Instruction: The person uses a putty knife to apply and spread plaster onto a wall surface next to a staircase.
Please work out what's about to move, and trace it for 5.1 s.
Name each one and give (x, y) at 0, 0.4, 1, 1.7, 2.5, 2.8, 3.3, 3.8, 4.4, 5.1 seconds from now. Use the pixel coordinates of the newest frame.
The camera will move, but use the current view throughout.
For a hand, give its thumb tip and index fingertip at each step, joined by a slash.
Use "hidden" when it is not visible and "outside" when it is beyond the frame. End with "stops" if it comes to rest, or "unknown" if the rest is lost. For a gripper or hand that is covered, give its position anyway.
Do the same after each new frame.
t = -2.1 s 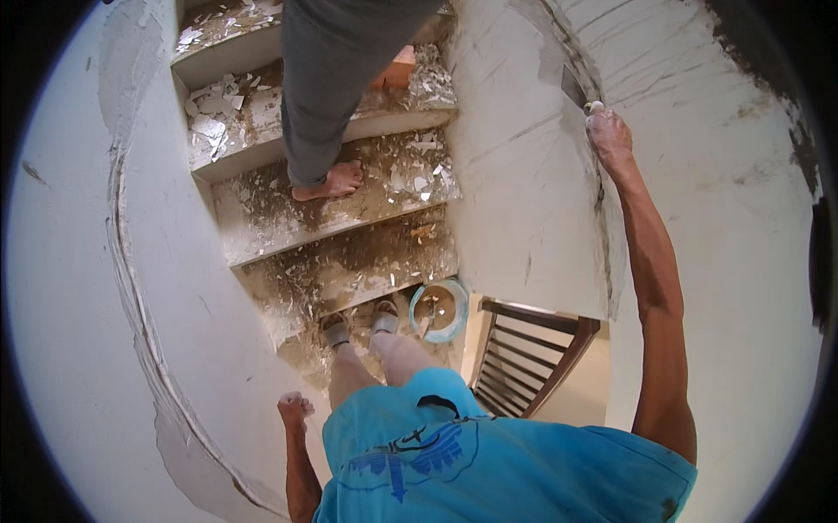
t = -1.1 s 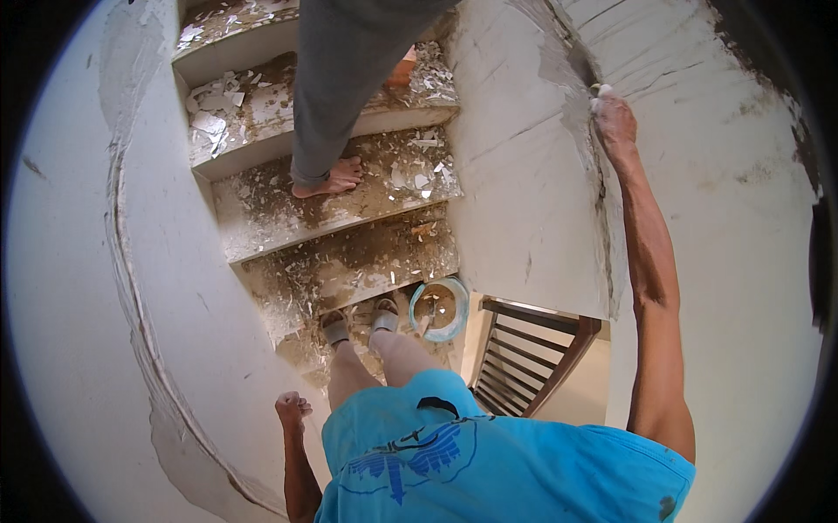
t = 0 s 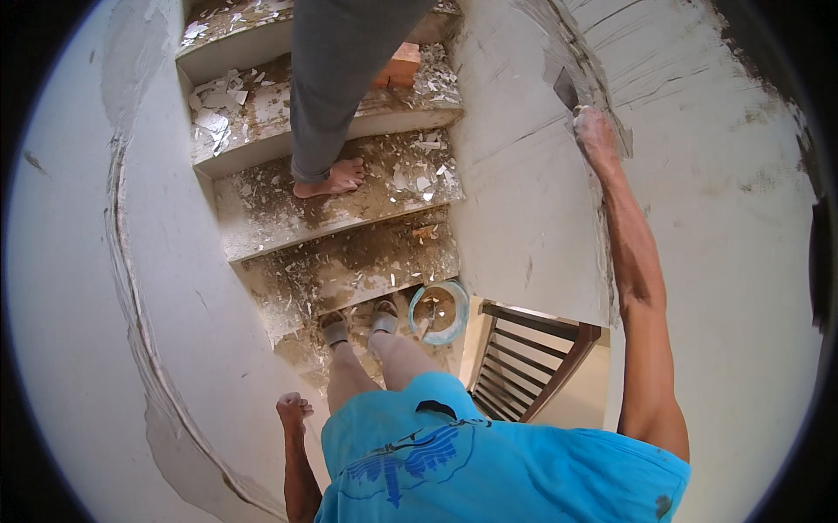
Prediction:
metal putty knife with dark handle: (574, 103) (580, 86) (541, 129) (580, 144) (565, 131) (564, 123) (561, 121) (565, 136) stops
left hand: (298, 395)/(300, 395) (295, 397)/(298, 398) (296, 398)/(298, 397) (328, 298)/(326, 302) (574, 124)/(556, 124) (575, 119)/(556, 119) (566, 102)/(551, 101) (575, 121)/(559, 122) (567, 125)/(551, 127) (569, 121)/(555, 122)
right hand: (580, 111)/(582, 115) (583, 108)/(584, 109) (550, 141)/(554, 137) (571, 173)/(585, 145) (561, 153)/(569, 131) (559, 149)/(563, 136) (562, 125)/(565, 114) (565, 148)/(565, 139) (554, 149)/(557, 135) (560, 153)/(561, 133)

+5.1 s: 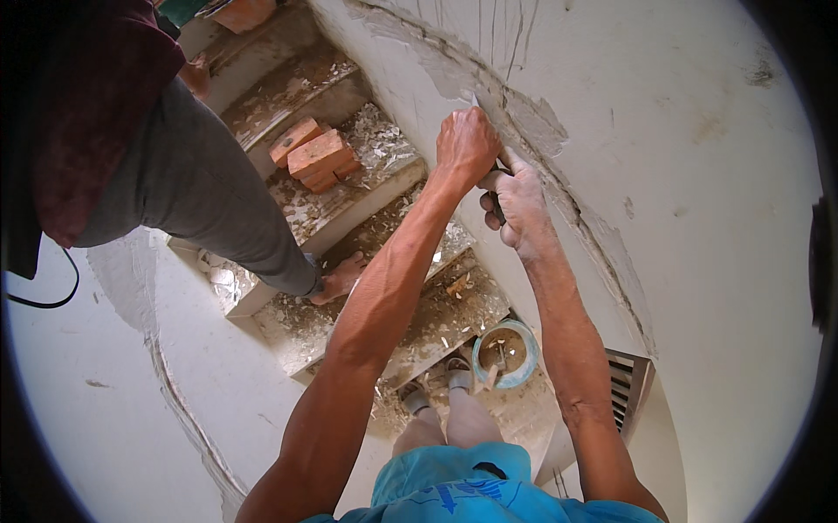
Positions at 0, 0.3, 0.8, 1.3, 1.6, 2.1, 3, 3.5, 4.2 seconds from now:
metal putty knife with dark handle: (491, 157) (478, 134) (484, 171) (482, 156) (468, 136) (507, 182) (482, 127) (497, 152) (511, 151)
left hand: (489, 126)/(479, 136) (471, 116)/(464, 119) (489, 136)/(471, 146) (483, 125)/(470, 130) (466, 113)/(455, 123) (431, 302)/(426, 310) (363, 439)/(367, 443) (362, 465)/(366, 467) (370, 467)/(374, 470)
right hand: (487, 181)/(481, 151) (470, 149)/(466, 132) (479, 180)/(478, 155) (476, 161)/(473, 147) (465, 145)/(462, 136) (515, 217)/(509, 175) (490, 145)/(489, 121) (506, 175)/(507, 147) (540, 173)/(525, 147)

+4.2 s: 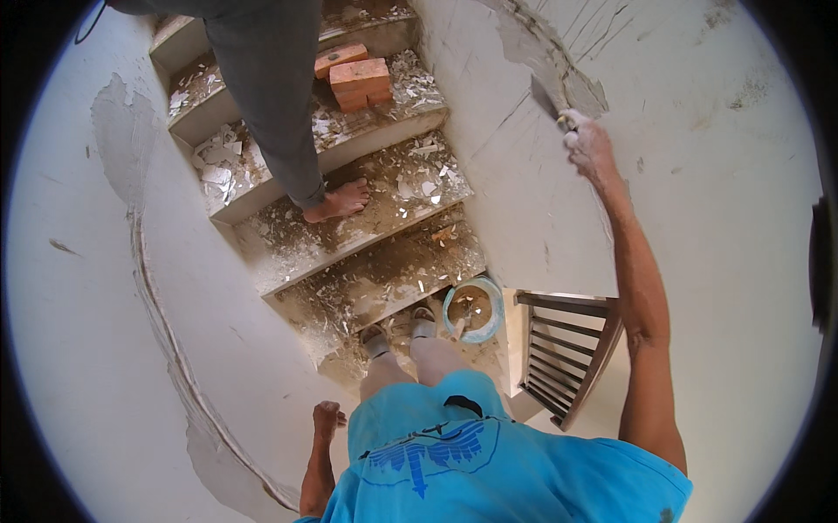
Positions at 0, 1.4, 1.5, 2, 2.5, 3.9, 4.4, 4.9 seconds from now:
metal putty knife with dark handle: (555, 112) (555, 91) (559, 87) (556, 93) (554, 99) (549, 114) (528, 96) (540, 121)
right hand: (574, 133)/(565, 113) (575, 94)/(573, 91) (578, 91)/(575, 88) (563, 86)/(570, 88) (563, 99)/(569, 101) (548, 137)/(553, 127) (526, 116)/(531, 114) (531, 142)/(538, 142)

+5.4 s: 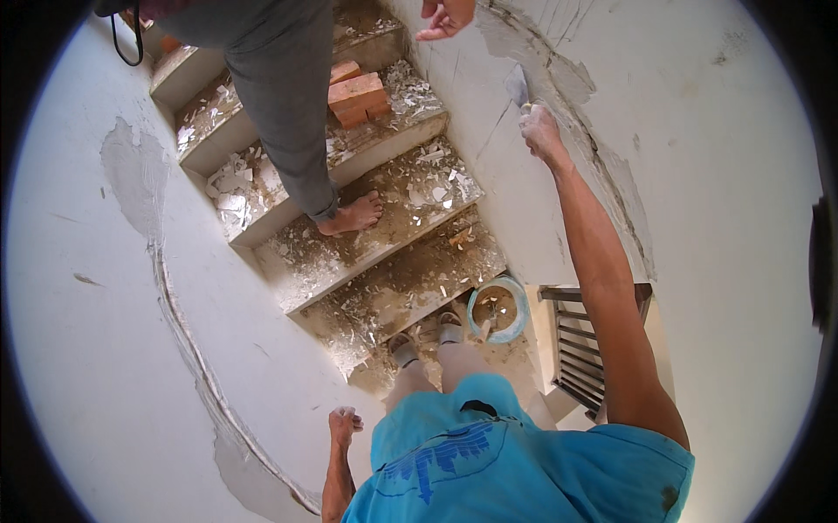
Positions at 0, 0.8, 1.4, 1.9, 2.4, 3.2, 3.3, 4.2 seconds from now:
metal putty knife with dark handle: (522, 98) (503, 74) (543, 110) (531, 119) (535, 110) (525, 125) (526, 122) (474, 77)
left hand: (351, 409)/(355, 412) (350, 415)/(354, 418) (355, 409)/(359, 413) (360, 427)/(363, 430) (351, 407)/(354, 410) (354, 421)/(357, 425) (353, 418)/(357, 422) (345, 409)/(348, 413)
right hand: (524, 121)/(527, 121) (498, 102)/(502, 100) (548, 131)/(553, 131) (537, 142)/(542, 143) (538, 133)/(543, 135) (522, 148)/(523, 152) (523, 146)/(524, 151) (477, 110)/(480, 113)

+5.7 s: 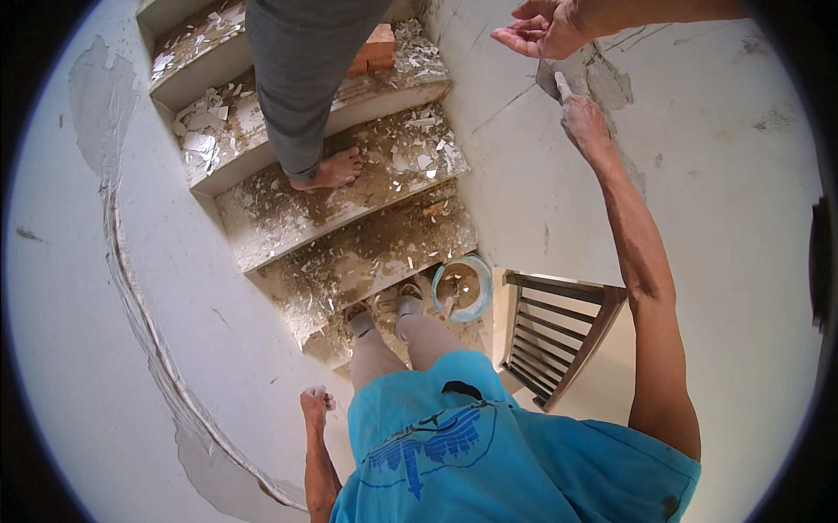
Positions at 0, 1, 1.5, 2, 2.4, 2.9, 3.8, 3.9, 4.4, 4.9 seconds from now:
metal putty knife with dark handle: (557, 86) (552, 89) (540, 96) (547, 86) (540, 81) (549, 84) (536, 86) (527, 129) (577, 114) (586, 100)
right hand: (574, 107)/(563, 77) (568, 97)/(562, 81) (559, 110)/(550, 88) (563, 106)/(557, 82) (562, 98)/(552, 72) (569, 94)/(560, 75) (545, 108)/(545, 102) (536, 134)/(537, 127) (590, 136)/(594, 136) (602, 114)/(602, 114)

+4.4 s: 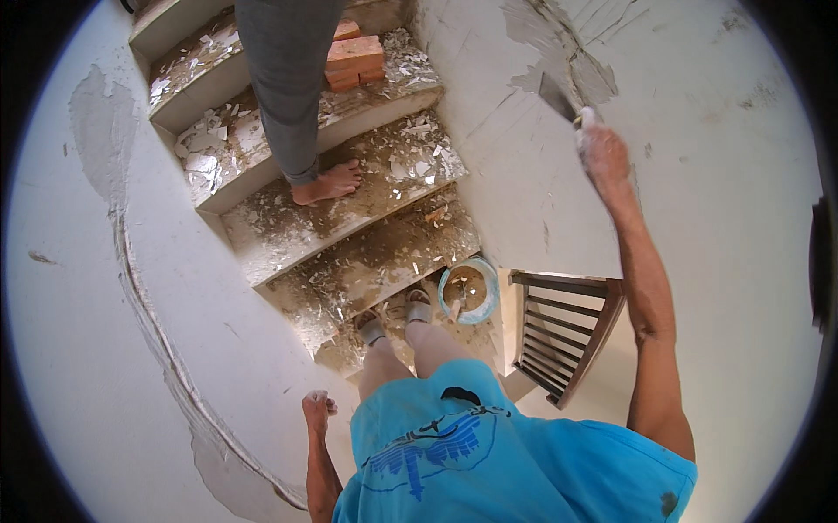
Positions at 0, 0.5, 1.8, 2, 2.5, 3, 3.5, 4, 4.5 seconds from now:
metal putty knife with dark handle: (567, 111) (575, 96) (488, 219) (507, 216) (594, 114) (577, 68) (581, 52) (595, 18) (619, 31)
left hand: (324, 393)/(327, 397) (330, 386)/(333, 390) (326, 405)/(330, 406) (325, 384)/(329, 386) (317, 368)/(321, 372) (317, 378)/(320, 380) (317, 385)/(321, 386) (322, 383)/(326, 384) (319, 368)/(322, 368)
right hand: (582, 131)/(586, 131) (592, 109)/(593, 109) (493, 228)/(493, 227) (512, 237)/(506, 229) (581, 151)/(595, 121) (565, 99)/(579, 72) (575, 82)/(586, 56) (586, 49)/(602, 27) (609, 65)/(625, 42)

